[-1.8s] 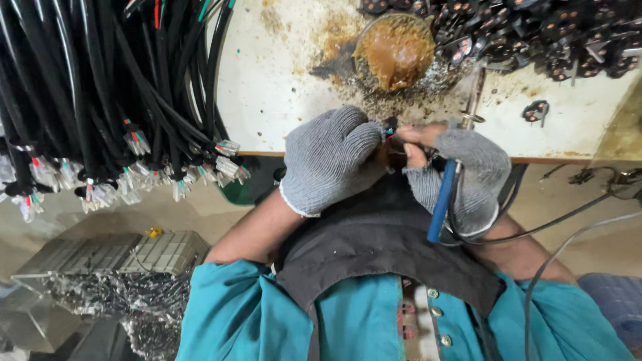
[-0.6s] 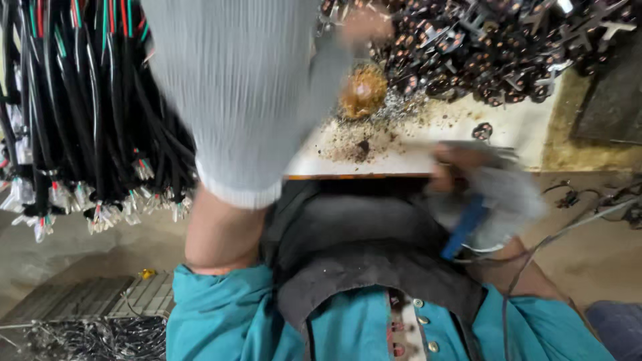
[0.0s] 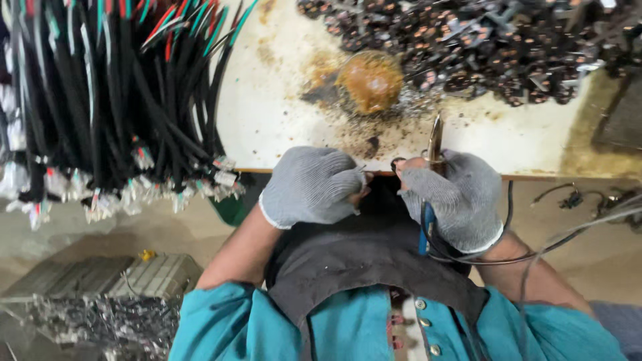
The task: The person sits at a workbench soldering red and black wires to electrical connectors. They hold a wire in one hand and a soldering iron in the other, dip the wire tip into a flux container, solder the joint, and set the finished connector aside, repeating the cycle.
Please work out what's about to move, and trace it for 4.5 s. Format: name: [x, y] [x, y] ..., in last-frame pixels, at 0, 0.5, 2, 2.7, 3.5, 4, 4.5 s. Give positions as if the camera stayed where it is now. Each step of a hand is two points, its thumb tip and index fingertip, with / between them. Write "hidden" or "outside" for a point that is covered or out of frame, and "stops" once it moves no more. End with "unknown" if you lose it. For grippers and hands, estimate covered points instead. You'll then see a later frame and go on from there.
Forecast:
blue-handled soldering iron: [431, 186] [417, 160] [457, 166] [430, 156] [428, 164] [458, 189] [461, 185]
round black connector: [398, 164] hidden [376, 148] stops
black cable with colored wires: hidden hidden hidden hidden [180, 127] [343, 208] [363, 185]
left hand: [351, 195]/[355, 186] [358, 193]/[356, 185] [368, 182]/[376, 166] [425, 316]/[455, 295] [202, 147]/[191, 143] [338, 230]/[346, 200] [376, 194]/[373, 181]
right hand: [413, 178]/[409, 166] [397, 152]/[396, 150] [407, 152]/[418, 154] [382, 162]/[400, 156] [381, 162]/[401, 159] [391, 191]/[396, 182] [395, 189]/[404, 181]

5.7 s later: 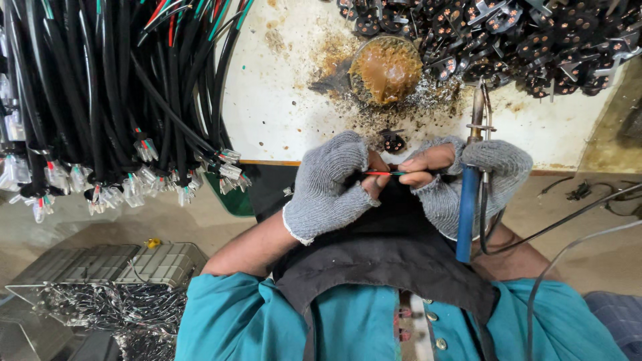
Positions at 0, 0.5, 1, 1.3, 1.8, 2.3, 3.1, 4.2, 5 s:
blue-handled soldering iron: [471, 170] [479, 176] [448, 157] [441, 160] [472, 179] [443, 198] [429, 201] [439, 205] [431, 203]
black cable with colored wires: [365, 174] [360, 192] [319, 93] [320, 94] [376, 162] [379, 160] stops
left hand: [383, 182]/[375, 173] [372, 187]/[366, 175] [356, 92]/[332, 87] [356, 91]/[332, 89] [380, 169]/[371, 158] [381, 165]/[371, 158] [381, 156]/[372, 153] stops
right hand: [409, 170]/[461, 157] [409, 170]/[422, 164] [396, 155]/[418, 152] [396, 153]/[409, 149] [429, 195]/[435, 162] [410, 201]/[425, 183] [415, 204]/[413, 198] [415, 203]/[421, 188] [419, 201]/[413, 191]

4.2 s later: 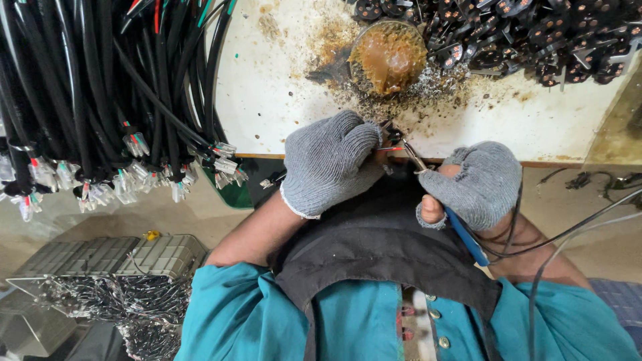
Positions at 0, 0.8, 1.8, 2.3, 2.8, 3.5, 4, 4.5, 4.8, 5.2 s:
blue-handled soldering iron: [441, 199] [433, 196] [441, 188] [448, 202] [452, 195] [471, 152] [502, 155] [457, 153] [443, 153] [441, 172]
round black connector: [392, 134] [392, 134] [392, 134] [392, 134] [392, 134] [389, 138] [376, 140] [383, 149] stops
black cable with colored wires: [378, 149] [379, 150] [383, 150] [382, 149] [381, 150] [383, 156] [366, 154] [371, 166] [371, 166] [373, 160]
left hand: [382, 152]/[374, 146] [383, 152]/[374, 146] [381, 156]/[375, 145] [381, 151]/[373, 146] [382, 152]/[373, 148] [379, 161]/[371, 150] [362, 158]/[354, 151] [360, 181]/[363, 160] [359, 184]/[362, 161] [364, 176]/[362, 154]
right hand: [416, 196]/[422, 182] [420, 194]/[414, 184] [410, 183]/[419, 166] [423, 192]/[425, 179] [419, 188]/[432, 173] [423, 150]/[440, 133] [427, 125]/[433, 131] [399, 164]/[403, 135] [390, 157]/[395, 144] [393, 154]/[401, 152]

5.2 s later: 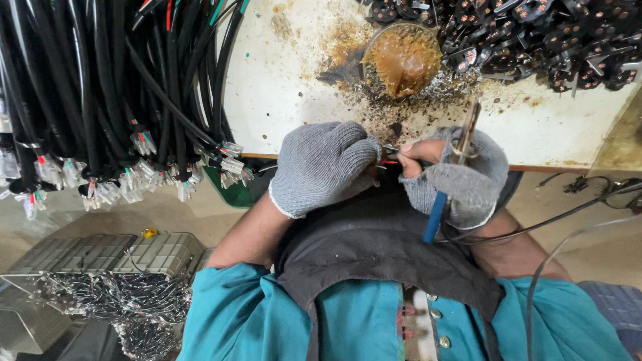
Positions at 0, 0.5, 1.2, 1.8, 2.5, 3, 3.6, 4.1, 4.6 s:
blue-handled soldering iron: [449, 175] [450, 157] [470, 164] [472, 172] [496, 158] [492, 159] [484, 162] [478, 176] [435, 167]
round black connector: [392, 151] [391, 143] [387, 132] [389, 129] [341, 11] [339, 19] [362, 135] [395, 145] [398, 151]
black cable with colored wires: [382, 162] [379, 158] [382, 162] [380, 168] [334, 80] [332, 81] [341, 180] [358, 181] [371, 165]
left hand: [372, 178]/[371, 155] [375, 164]/[371, 148] [384, 168]/[379, 158] [388, 181]/[379, 168] [365, 80]/[350, 79] [366, 85]/[352, 83] [363, 201]/[343, 184] [384, 203]/[366, 194] [387, 193]/[379, 180]
right hand: [401, 156]/[409, 154] [397, 168]/[410, 147] [409, 180]/[421, 162] [409, 172]/[415, 165] [433, 137]/[449, 142] [430, 145]/[465, 140] [429, 150]/[441, 150] [412, 168]/[431, 137] [419, 158]/[418, 136]

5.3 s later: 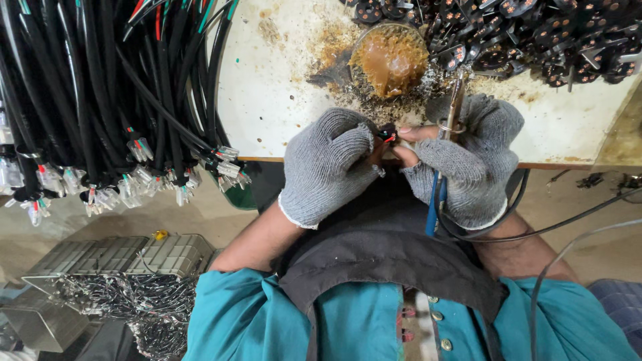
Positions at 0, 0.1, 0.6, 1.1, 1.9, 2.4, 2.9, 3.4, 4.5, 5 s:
blue-handled soldering iron: [443, 160] [443, 161] [437, 198] [430, 197] [441, 204] [432, 198] [433, 199] [464, 180] [458, 160] [448, 166]
black cable with colored wires: [382, 143] [382, 144] [383, 142] [381, 143] [382, 143] [382, 140] [383, 140] [383, 142] [381, 143] [339, 166]
left hand: [376, 158]/[370, 143] [377, 161]/[372, 144] [382, 154]/[371, 148] [384, 159]/[373, 146] [382, 151]/[374, 145] [384, 150]/[375, 143] [383, 151]/[375, 143] [380, 149]/[374, 147] [377, 158]/[370, 148] [333, 190]/[325, 167]
right hand: [399, 148]/[406, 140] [398, 148]/[405, 141] [407, 201]/[415, 180] [410, 198]/[407, 185] [418, 195]/[419, 181] [414, 197]/[407, 183] [413, 201]/[407, 185] [419, 179]/[433, 162] [405, 147]/[405, 141] [407, 150]/[416, 147]

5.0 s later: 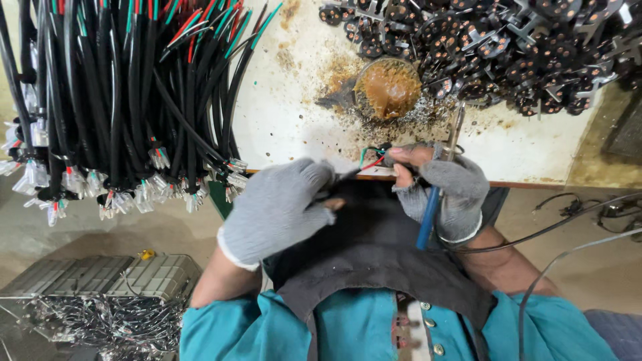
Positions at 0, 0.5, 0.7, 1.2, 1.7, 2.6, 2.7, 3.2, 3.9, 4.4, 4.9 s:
blue-handled soldering iron: [438, 180] [496, 173] [516, 148] [514, 135] [460, 181] [460, 185] [440, 191] [463, 174] [438, 172] [453, 178] [448, 201]
round black connector: hidden hidden hidden [475, 100] [394, 174] [390, 162] [390, 160] [388, 154] stops
black cable with colored wires: [173, 110] [173, 110] [173, 110] [173, 110] [173, 110] [173, 110] [173, 110] [173, 110] [175, 109] [287, 174] [348, 212]
left hand: [335, 201]/[328, 179] outside [406, 225]/[383, 221] [380, 199]/[383, 181] [375, 186]/[400, 163] [364, 190]/[371, 173] [365, 181]/[363, 171] [379, 177]/[384, 170] [193, 115]/[158, 103] [269, 186]/[265, 164] [356, 239]/[370, 188]
right hand: [402, 166]/[411, 163] [441, 153]/[479, 148] [470, 120]/[506, 126] [474, 100]/[493, 111] [404, 186]/[420, 175] [419, 186]/[428, 174] [407, 186]/[404, 170] [413, 160]/[438, 161] [390, 169]/[417, 171] [398, 180]/[430, 169] [399, 197]/[398, 192]

